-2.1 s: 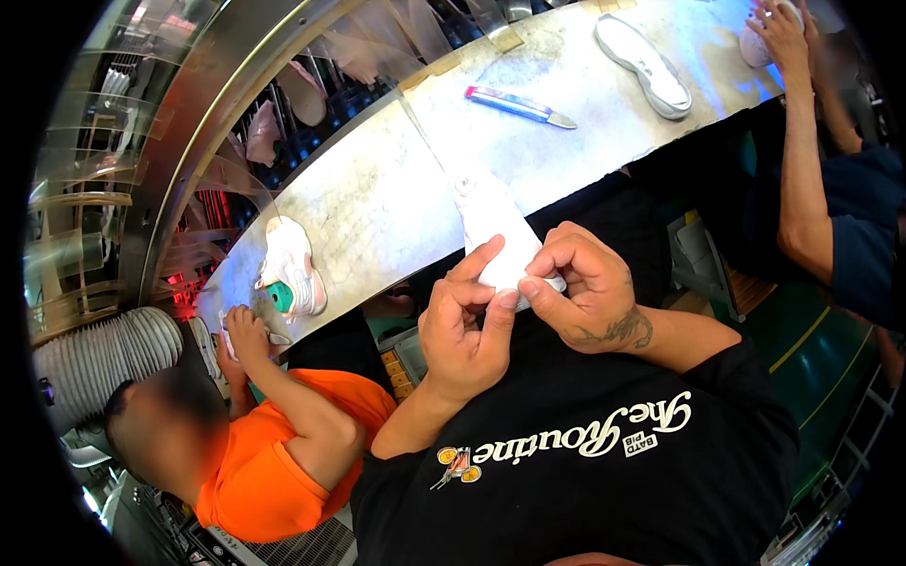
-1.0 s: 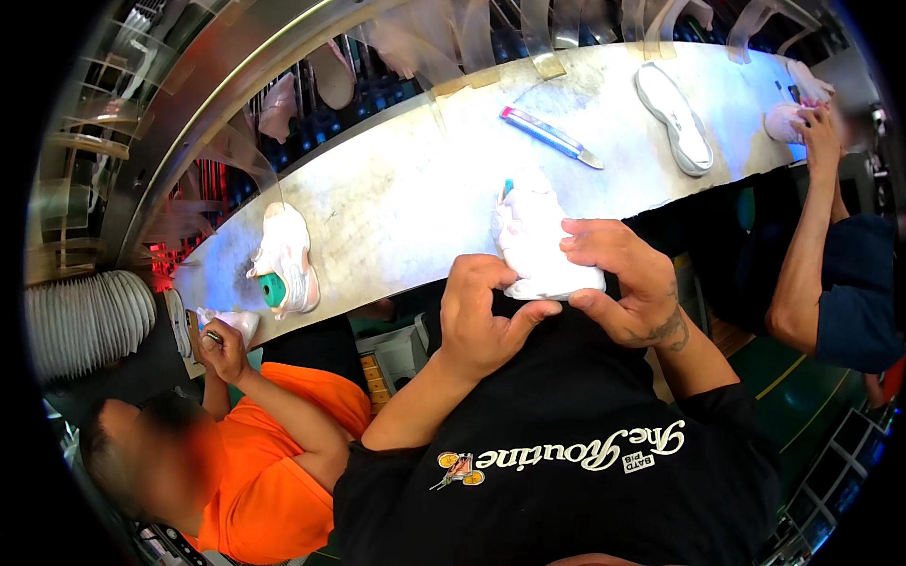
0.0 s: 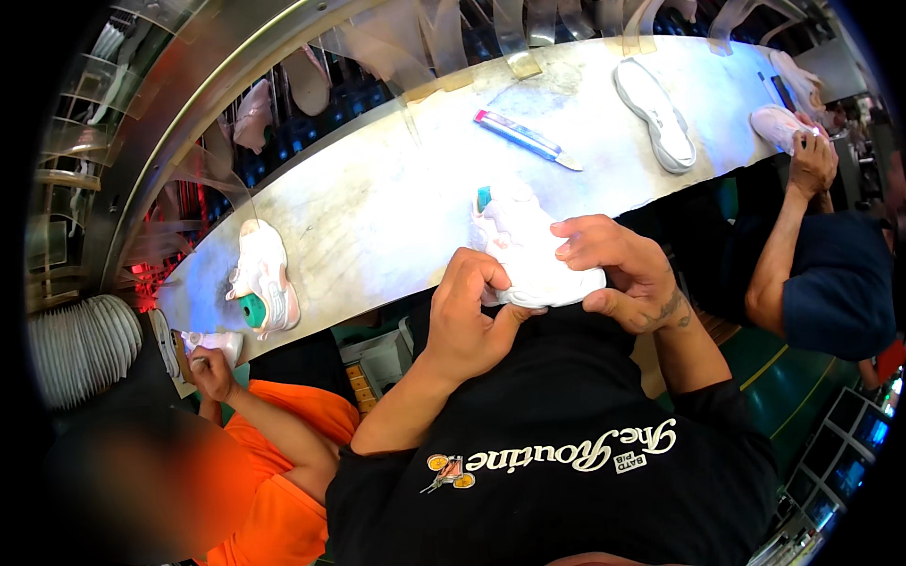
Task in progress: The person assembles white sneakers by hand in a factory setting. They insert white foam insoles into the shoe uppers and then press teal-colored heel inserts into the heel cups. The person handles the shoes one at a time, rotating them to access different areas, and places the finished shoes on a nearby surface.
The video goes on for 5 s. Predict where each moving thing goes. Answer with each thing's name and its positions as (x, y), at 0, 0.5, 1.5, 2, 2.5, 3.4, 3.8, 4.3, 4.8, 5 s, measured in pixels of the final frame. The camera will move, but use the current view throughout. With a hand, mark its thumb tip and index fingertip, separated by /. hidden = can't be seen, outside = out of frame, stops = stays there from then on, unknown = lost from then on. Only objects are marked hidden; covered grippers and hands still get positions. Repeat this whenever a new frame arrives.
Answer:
white sneaker with teal last: (529, 252) (544, 255) (567, 254) (517, 243) (499, 281) (490, 293) (480, 287) (468, 273) (442, 262) (443, 261)
left hand: (537, 301)/(505, 289) (569, 298)/(528, 285) (559, 294)/(549, 223) (515, 282)/(501, 216) (479, 354)/(471, 273) (499, 375)/(465, 332) (486, 351)/(454, 313) (487, 350)/(451, 315) (435, 319)/(396, 275) (432, 303)/(396, 260)
right hand: (580, 314)/(570, 267) (578, 299)/(571, 257) (576, 304)/(587, 246) (549, 294)/(552, 227) (489, 350)/(513, 318) (501, 365)/(515, 320) (485, 355)/(497, 333) (490, 330)/(496, 309) (453, 333)/(463, 276) (446, 334)/(458, 291)

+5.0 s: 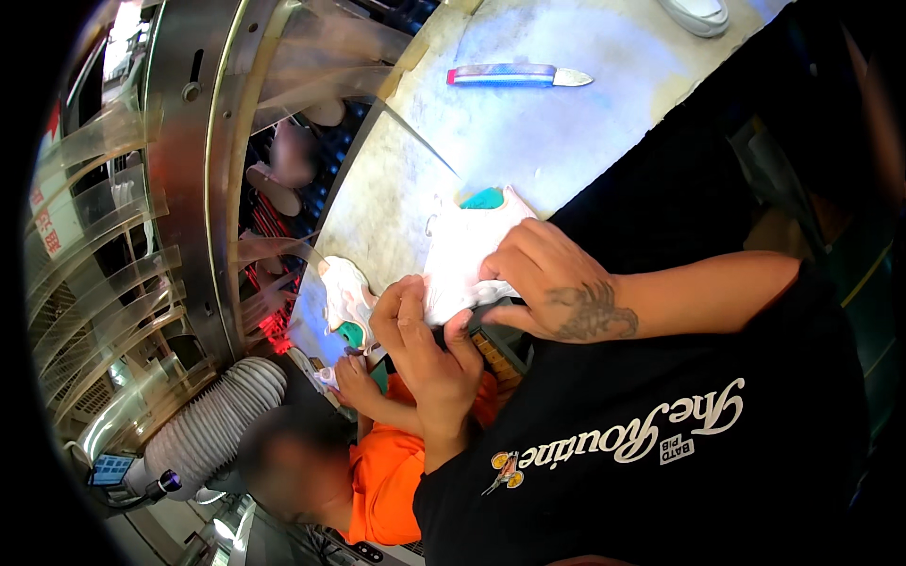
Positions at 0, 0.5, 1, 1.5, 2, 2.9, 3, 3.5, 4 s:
white sneaker with teal last: (467, 255) (447, 246) (437, 232) (466, 240) (466, 219) (424, 239) (426, 231) (456, 237) (477, 269)
left hand: (465, 303)/(414, 279) (464, 279)/(403, 253) (432, 244)/(393, 240) (477, 264)/(422, 198) (503, 293)/(483, 240) (481, 275)/(427, 267) (491, 277)/(427, 260) (524, 281)/(446, 266) (526, 310)/(461, 304)
right hand: (501, 319)/(492, 279) (479, 278)/(474, 242) (476, 260)/(475, 213) (414, 222)/(414, 202) (374, 171)/(388, 158) (504, 268)/(421, 221) (507, 276)/(436, 251) (506, 263)/(486, 246) (525, 287)/(515, 278)

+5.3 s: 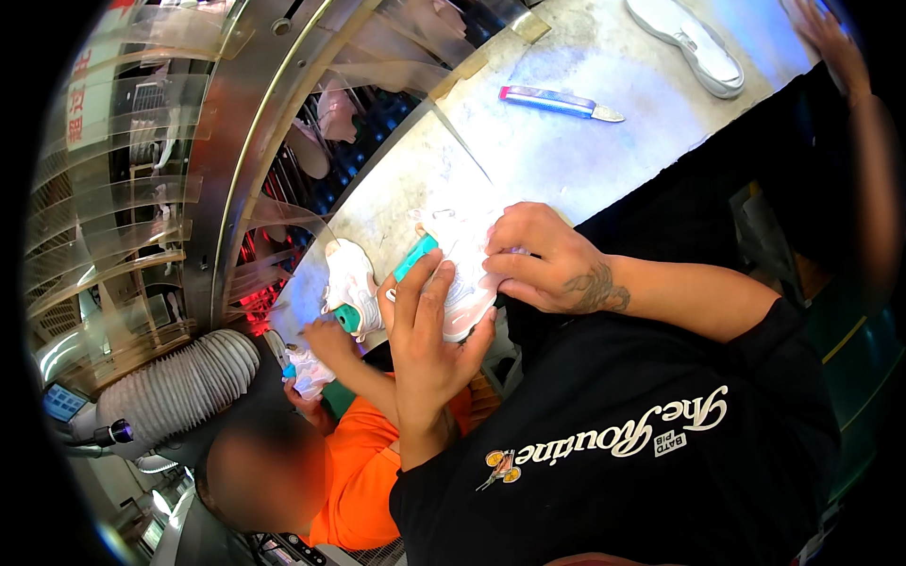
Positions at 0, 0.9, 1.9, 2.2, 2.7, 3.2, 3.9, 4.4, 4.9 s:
white sneaker with teal last: (456, 276) (444, 263) (458, 256) (456, 257) (456, 259) (457, 260) (471, 263) (478, 268) (446, 265)
left hand: (484, 313)/(454, 265) (475, 288)/(454, 288) (474, 287)/(447, 301) (475, 289)/(446, 303) (474, 283)/(444, 300) (489, 282)/(427, 292) (509, 286)/(438, 278) (510, 286)/(449, 273) (488, 291)/(405, 266)
right hand: (508, 289)/(493, 265) (492, 279)/(472, 258) (483, 291)/(472, 213) (469, 294)/(476, 218) (464, 294)/(477, 213) (476, 313)/(480, 207) (495, 303)/(489, 205) (494, 305)/(489, 212) (487, 320)/(468, 209)

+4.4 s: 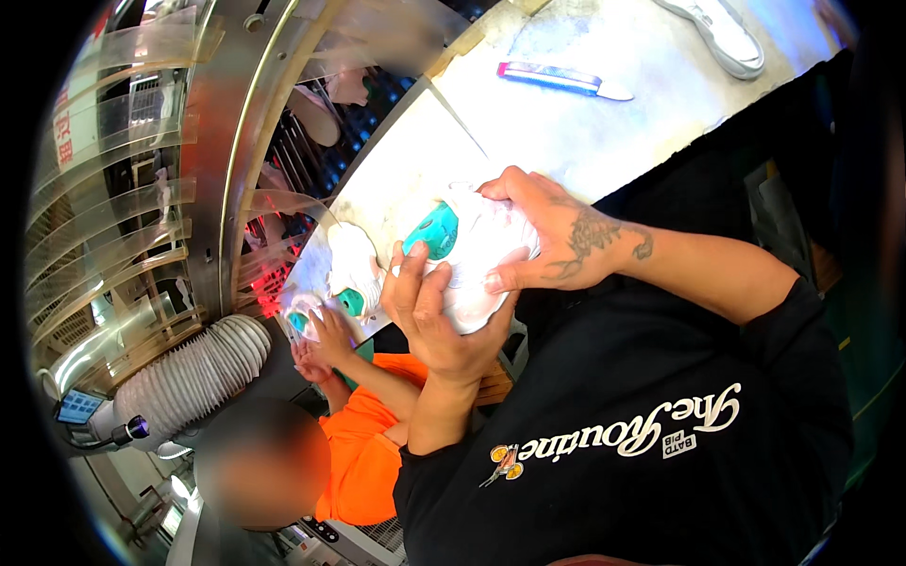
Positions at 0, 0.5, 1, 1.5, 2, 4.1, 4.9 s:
white sneaker with teal last: (476, 255) (444, 250) (439, 242) (447, 235) (454, 241) (455, 246) (444, 233)
left hand: (510, 272)/(443, 264) (489, 275)/(401, 254) (470, 273)/(389, 238) (476, 267)/(393, 230) (492, 270)/(418, 223) (494, 273)/(425, 235) (457, 265)/(420, 229)
right hand: (493, 293)/(489, 194) (487, 306)/(467, 191) (483, 276)/(457, 183) (492, 252)/(464, 177) (506, 248)/(480, 232) (494, 270)/(493, 249) (480, 256)/(463, 186)

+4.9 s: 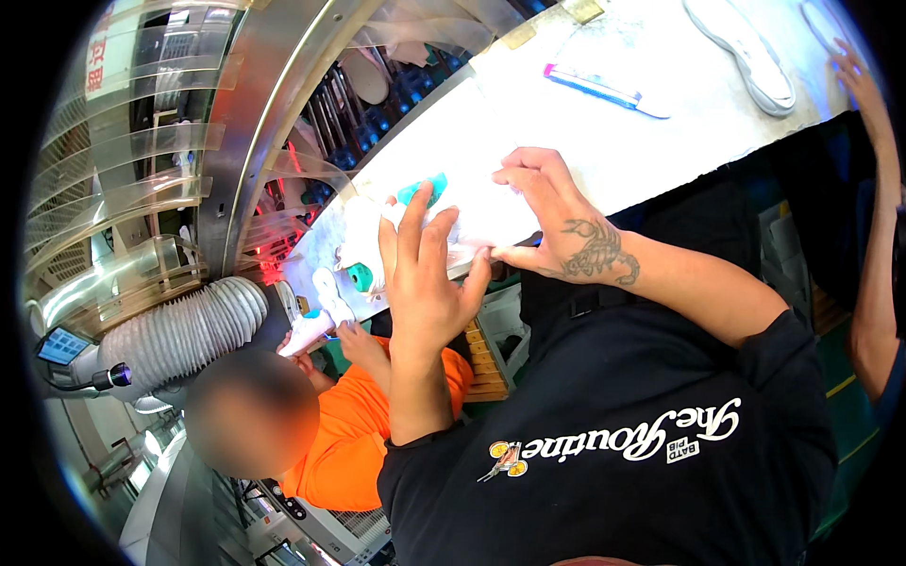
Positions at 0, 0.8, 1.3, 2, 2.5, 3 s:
white sneaker with teal last: (470, 219) (470, 218) (478, 226) (476, 223) (486, 224) (498, 230)
left hand: (477, 254)/(448, 212) (473, 257)/(458, 258) (483, 259)/(464, 262) (482, 255)/(463, 251) (508, 258)/(433, 197) (520, 261)/(452, 199)
right hand: (501, 248)/(498, 176) (480, 262)/(486, 157) (489, 267)/(500, 163) (482, 255)/(506, 164) (504, 261)/(510, 163) (519, 263)/(518, 160)

